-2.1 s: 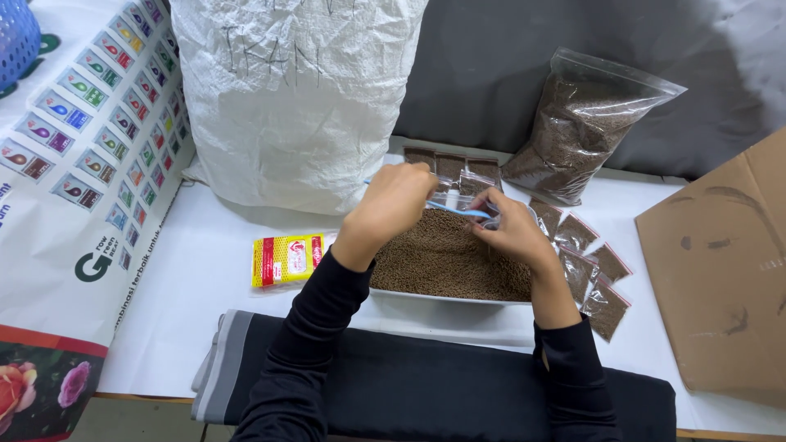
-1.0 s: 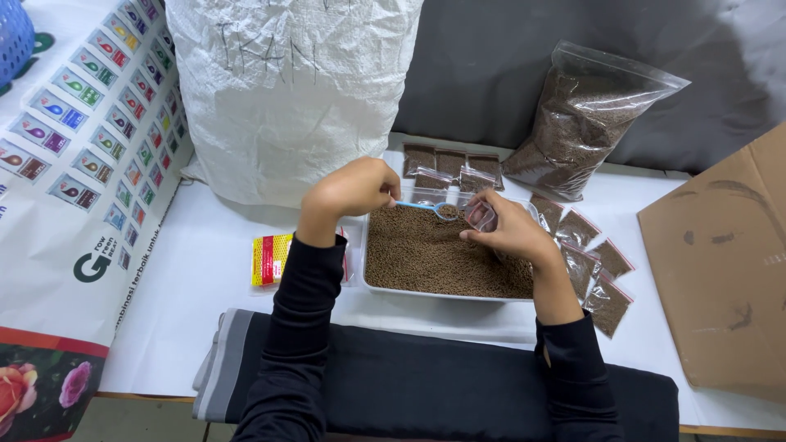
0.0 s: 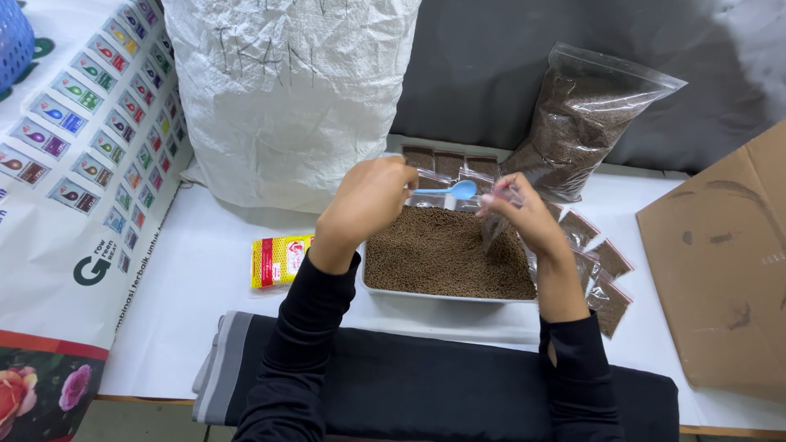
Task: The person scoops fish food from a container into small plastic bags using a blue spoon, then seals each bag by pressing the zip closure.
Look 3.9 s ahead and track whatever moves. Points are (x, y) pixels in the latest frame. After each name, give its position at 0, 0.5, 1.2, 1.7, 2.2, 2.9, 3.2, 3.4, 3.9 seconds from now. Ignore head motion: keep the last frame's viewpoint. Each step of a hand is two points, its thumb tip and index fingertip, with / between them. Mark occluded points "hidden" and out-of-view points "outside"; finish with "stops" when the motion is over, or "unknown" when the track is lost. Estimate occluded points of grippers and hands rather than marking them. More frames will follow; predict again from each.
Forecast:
blue plastic spoon: (415, 192) (415, 223) (416, 210) (433, 213) (408, 187) (415, 240) stops
small zip bag of fish food: (496, 221) (502, 222) (499, 219) (481, 231) (497, 233) (497, 224) (492, 203) (493, 189) (491, 178)
left hand: (403, 193)/(407, 195) (412, 218)/(414, 222) (405, 208)/(409, 209) (426, 210)/(429, 212) (399, 192)/(404, 187) (489, 228)/(482, 218) (479, 188)/(482, 191) (474, 168)/(479, 172) (474, 161)/(476, 162)
right hand: (484, 198)/(496, 192) (484, 201)/(500, 189) (482, 230)/(487, 208) (471, 245)/(467, 222) (485, 228)/(486, 203) (514, 223)/(500, 167) (484, 207)/(487, 163) (473, 203)/(474, 186) (471, 208)/(479, 192)

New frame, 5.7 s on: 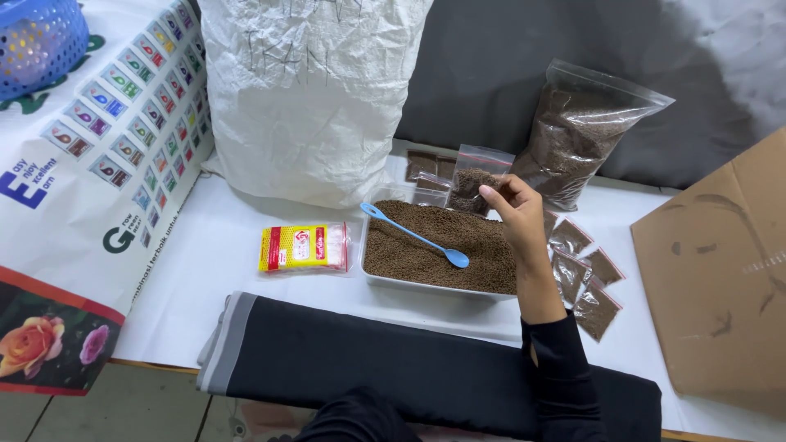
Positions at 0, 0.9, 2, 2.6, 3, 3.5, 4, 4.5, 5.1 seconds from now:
small zip bag of fish food: (478, 179) (477, 183) (468, 203) (471, 205) (473, 201) (470, 200) (472, 198) stops
right hand: (483, 187)/(487, 182) (482, 192)/(486, 184) (481, 188)/(485, 183) (480, 195)/(487, 191) (484, 192)/(489, 188) (483, 190)/(486, 188) (494, 187)/(497, 188) (501, 183)/(500, 182) (500, 183)/(502, 184)

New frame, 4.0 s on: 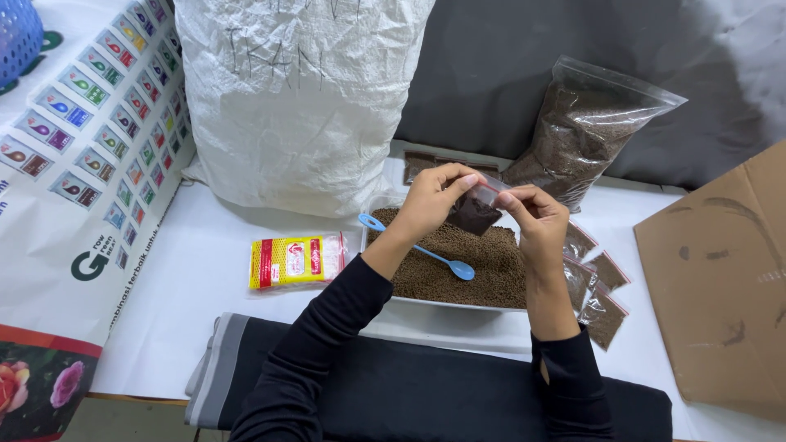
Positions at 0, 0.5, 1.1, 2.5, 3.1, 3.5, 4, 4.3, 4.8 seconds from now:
small zip bag of fish food: (478, 206) (479, 203) (482, 203) (499, 188) (496, 204) stops
left hand: (477, 176)/(484, 178) (474, 170)/(483, 170) (480, 179)/(482, 173) (489, 217)/(483, 199) (493, 182)/(489, 196) (491, 195)/(482, 207) (493, 195)/(483, 208) (490, 194)/(482, 207) (478, 182)/(475, 199)
right hand: (501, 195)/(504, 195) (508, 190)/(507, 188) (508, 190)/(509, 191) (479, 213)/(487, 202) (516, 193)/(497, 191) (507, 202)/(494, 211) (504, 199)/(496, 214) (501, 199)/(492, 210) (513, 187)/(498, 197)

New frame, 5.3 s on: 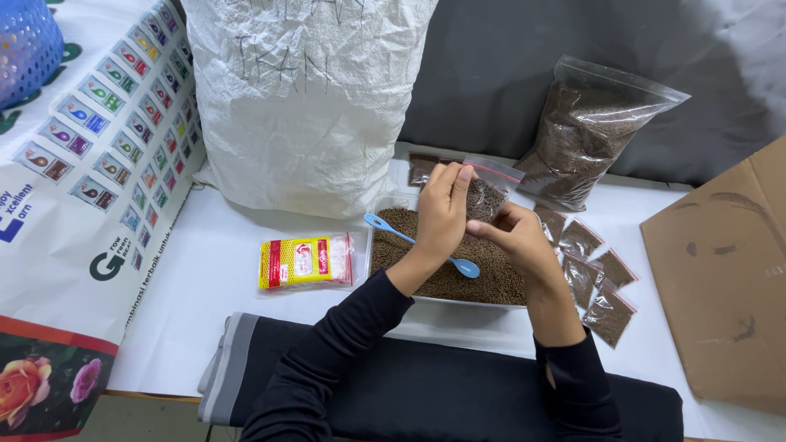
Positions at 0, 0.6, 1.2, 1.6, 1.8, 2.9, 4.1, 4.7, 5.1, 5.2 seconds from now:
small zip bag of fish food: (486, 193) (511, 175) (501, 194) (496, 204) (495, 208) (497, 201) (499, 211) stops
left hand: (467, 169)/(474, 180) (492, 195)/(484, 183) (491, 185)/(481, 191) (487, 184)/(478, 191) (491, 190)/(481, 199) (482, 179)/(482, 194) (485, 186)/(484, 198) (495, 179)/(495, 188) (520, 210)/(507, 206) (496, 196)/(489, 204)
right hand: (473, 227)/(483, 219) (509, 187)/(513, 199) (510, 190)/(497, 197) (511, 201)/(492, 202) (508, 204)/(496, 215) (484, 203)/(479, 202) (530, 195)/(498, 200) (524, 185)/(517, 177) (528, 183)/(523, 175) (528, 183)/(524, 174)

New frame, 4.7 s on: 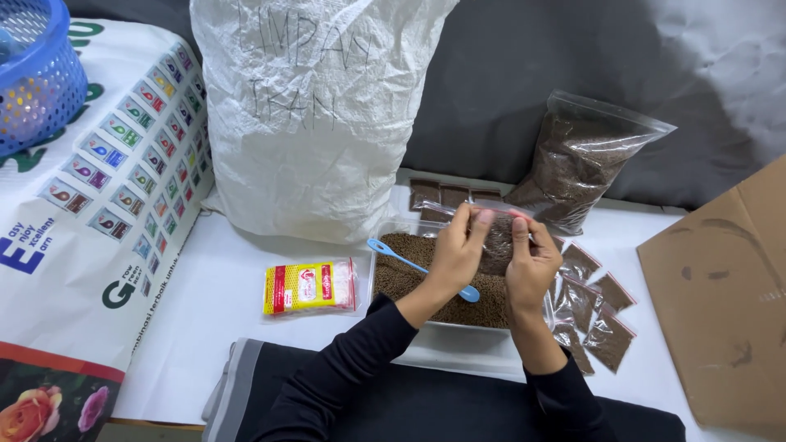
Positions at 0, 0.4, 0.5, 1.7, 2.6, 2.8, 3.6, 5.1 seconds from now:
small zip bag of fish food: (496, 238) (494, 239) (494, 239) (491, 234) (506, 261) (547, 272) (573, 302) (573, 302)
left hand: (489, 213)/(489, 220) (513, 240)/(501, 236) (490, 227)/(484, 233) (480, 215)/(477, 235) (497, 237)/(488, 241) (535, 248)/(532, 250) (562, 309)/(555, 291) (326, 293)/(319, 263)
right hand: (516, 218)/(510, 210) (520, 216)/(515, 208) (520, 216)/(516, 207) (506, 221)/(481, 226) (520, 238)/(504, 242) (567, 260)/(547, 261) (659, 329)/(681, 306) (433, 266)/(438, 272)

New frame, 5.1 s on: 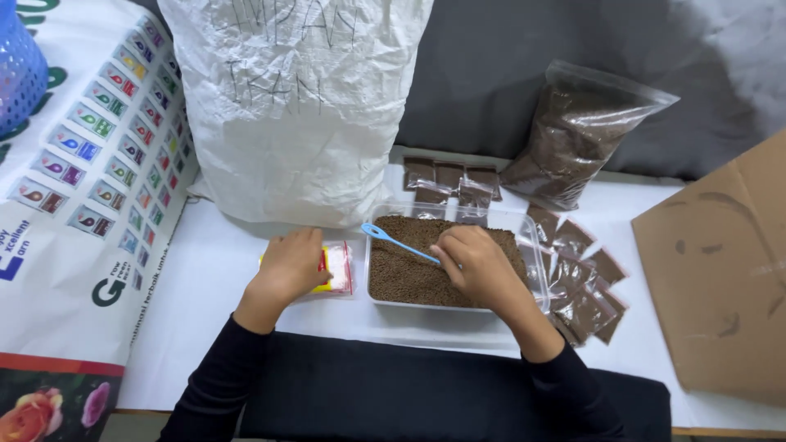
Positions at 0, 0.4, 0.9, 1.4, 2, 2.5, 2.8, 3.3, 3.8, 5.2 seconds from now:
yellow and red pack of zip bags: (306, 269) (296, 260) (438, 224) (451, 230) (449, 235) (438, 237) (422, 233) (305, 239) (299, 275) (299, 275)
small empty clear zip bag: hidden hidden hidden hidden hidden hidden (448, 234) (452, 214) (465, 218) (474, 188)
left hand: (325, 276)/(316, 246) (300, 288)/(289, 247) (423, 255)/(431, 195) (438, 266)/(447, 196) (435, 274)/(452, 202) (430, 278)/(441, 208) (415, 272)/(418, 204) (307, 272)/(301, 217) (328, 239)/(329, 229) (487, 207)/(484, 208)
right hand: (433, 249)/(439, 254) (436, 234)/(440, 249) (482, 214)/(486, 219) (503, 226)/(496, 230) (502, 243)/(459, 244) (472, 248)/(457, 245) (467, 238)/(464, 240) (491, 215)/(488, 216) (498, 216)/(495, 215) (493, 206)/(496, 217)

